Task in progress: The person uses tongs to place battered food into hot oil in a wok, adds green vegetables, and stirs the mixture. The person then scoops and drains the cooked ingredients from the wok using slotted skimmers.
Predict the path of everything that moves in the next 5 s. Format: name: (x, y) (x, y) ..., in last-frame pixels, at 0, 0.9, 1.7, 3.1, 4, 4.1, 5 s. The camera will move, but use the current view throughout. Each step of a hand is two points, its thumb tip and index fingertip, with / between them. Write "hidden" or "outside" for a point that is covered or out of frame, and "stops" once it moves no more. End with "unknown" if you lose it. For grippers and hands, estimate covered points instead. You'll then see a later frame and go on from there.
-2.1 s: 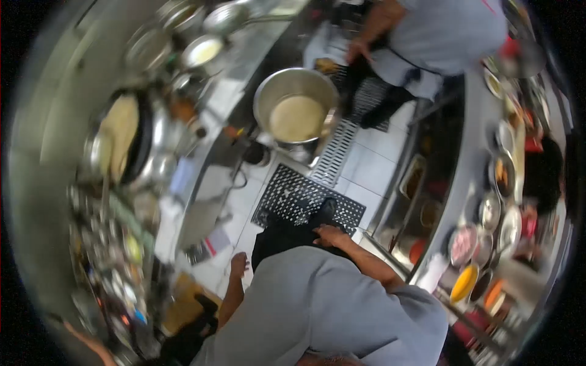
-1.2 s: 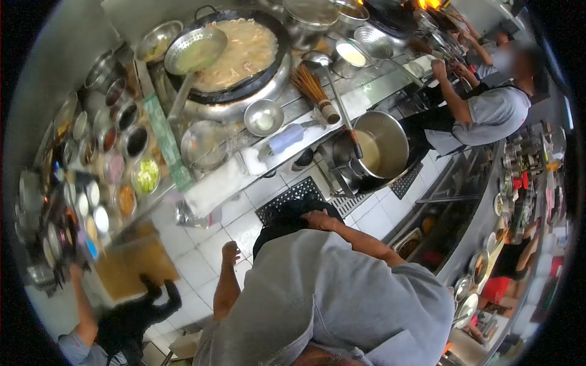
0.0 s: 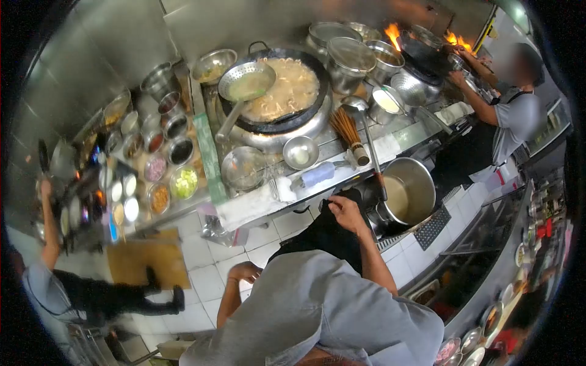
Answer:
large perforated steel skimmer: (245, 85) (240, 91) (246, 97) (246, 97) (246, 97) (246, 97) (250, 80)
left hand: (256, 276)/(260, 274) (235, 123)/(239, 129) (230, 180)/(252, 185) (258, 272)/(262, 274) (252, 271)/(254, 272) (253, 270)/(255, 271) (226, 126)/(235, 134)
right hand: (332, 205)/(332, 198) (332, 213)/(330, 206) (340, 210)/(339, 204) (385, 206)/(386, 206) (470, 288)/(507, 300) (471, 302)/(513, 312) (437, 184)/(439, 171)

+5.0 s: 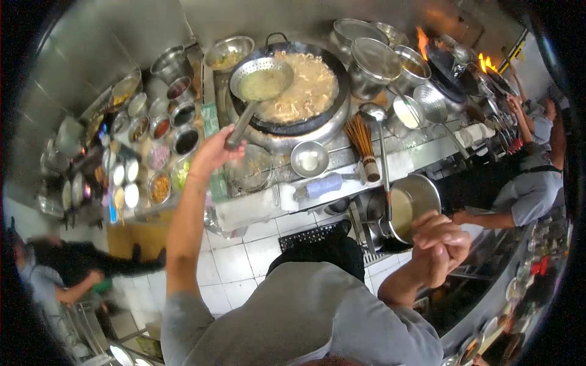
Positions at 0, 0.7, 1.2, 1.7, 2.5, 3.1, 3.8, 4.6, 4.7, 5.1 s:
large perforated steel skimmer: (260, 83) (336, 44) (375, 13) (377, 25) (390, 2) outside outside (220, 94) (219, 138) (226, 184)
bunch of green vegetables: hidden (258, 73) (297, 36) (358, 33) (369, 7) outside outside (194, 102) (204, 139) (242, 166)
left hand: (232, 127)/(241, 135) (269, 114)/(269, 119) (307, 54)/(305, 57) (353, 27)/(351, 28) (373, 4)/(368, 6) outside outside (188, 197)/(189, 195) (205, 235)/(203, 232) (257, 235)/(257, 234)
right hand: (444, 250)/(450, 237) (465, 192)/(463, 190) (457, 191)/(455, 189) (452, 214)/(450, 211) (451, 209)/(449, 207) (451, 210)/(449, 208) (450, 209)/(448, 209) (383, 201)/(385, 196) (380, 194)/(382, 193) (382, 204)/(385, 204)

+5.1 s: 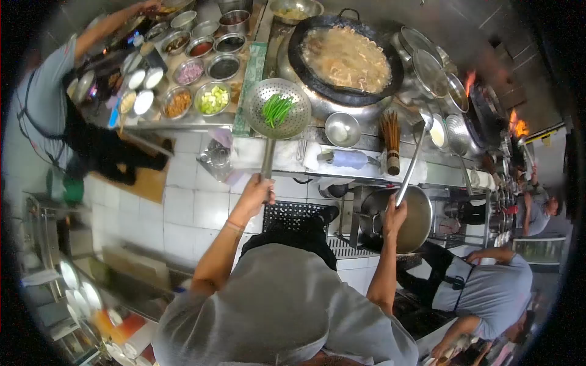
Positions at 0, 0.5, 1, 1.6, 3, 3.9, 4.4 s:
large perforated steel skimmer: (276, 113) (257, 105) (261, 125) (280, 119) (279, 99) hidden hidden
bunch of green vegetables: (277, 110) (257, 95) (256, 122) (293, 121) hidden (344, 129) (374, 256)
long steel ladle: (414, 160) (334, 138) (287, 165) (311, 167) hidden (405, 170) (405, 170)
small steel bowl: (342, 129) (342, 129) (342, 129) (342, 129) (342, 129) (342, 129) (370, 249)
left hand: (271, 181)/(270, 180) (274, 186)/(270, 184) (270, 199)/(266, 196) (272, 200)/(268, 194) (315, 132)/(308, 126) (333, 126)/(329, 123) (373, 257)/(372, 253)
right hand: (393, 199)/(394, 200) (318, 220)/(317, 212) (305, 200)/(294, 200) (334, 214)/(322, 210) (396, 199)/(401, 193) (368, 264)/(369, 260) (379, 289)/(383, 284)

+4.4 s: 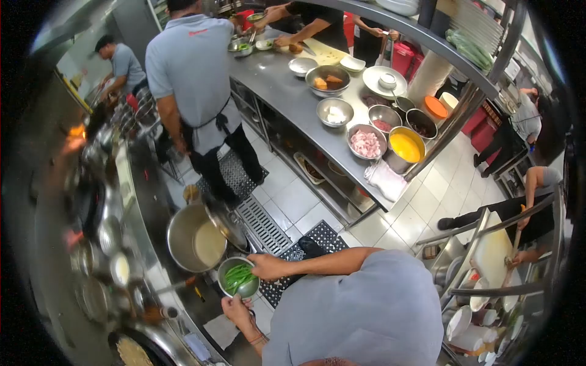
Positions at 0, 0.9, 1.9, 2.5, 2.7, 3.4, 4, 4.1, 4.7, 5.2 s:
small steel bowl: (238, 277) (355, 95) hidden hidden hidden hidden hidden hidden hidden hidden
mesh strainer with green-banded handle: (94, 300) (94, 300) (94, 300) (104, 342) (110, 356) (118, 346) (129, 355) (131, 355) (112, 346) outside
battered fried food pieces: (133, 353) (133, 353) (133, 353) (133, 353) (133, 353) (133, 353) outside outside outside outside
left hand: (235, 295)/(234, 297) (257, 250)/(256, 250) (283, 360)/(284, 358) outside outside outside outside outside outside outside
right hand: (253, 270)/(248, 264) (352, 108)/(357, 104) (107, 279)/(113, 283) (122, 329)/(119, 328) (121, 325)/(118, 326) (132, 333)/(133, 333) (139, 339)/(143, 341) (139, 340)/(142, 343) (130, 336)/(130, 339) (133, 361)/(132, 361)

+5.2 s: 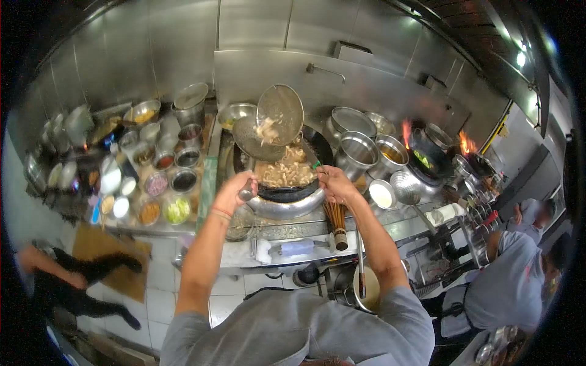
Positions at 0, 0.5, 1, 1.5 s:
large perforated steel skimmer: (256, 142) (237, 145) (247, 140) (280, 120)
mesh strainer with green-banded handle: (280, 115) (298, 133) (294, 143) (312, 127)
battered fried food pieces: (282, 160) (276, 160) (278, 159) (294, 160)
left hand: (251, 173)/(251, 180) (233, 182)/(233, 186) (248, 174)/(247, 178) (278, 155)/(278, 159)
right hand: (321, 176)/(317, 170) (337, 178)/(334, 177) (325, 179)/(319, 181) (336, 165)/(331, 167)

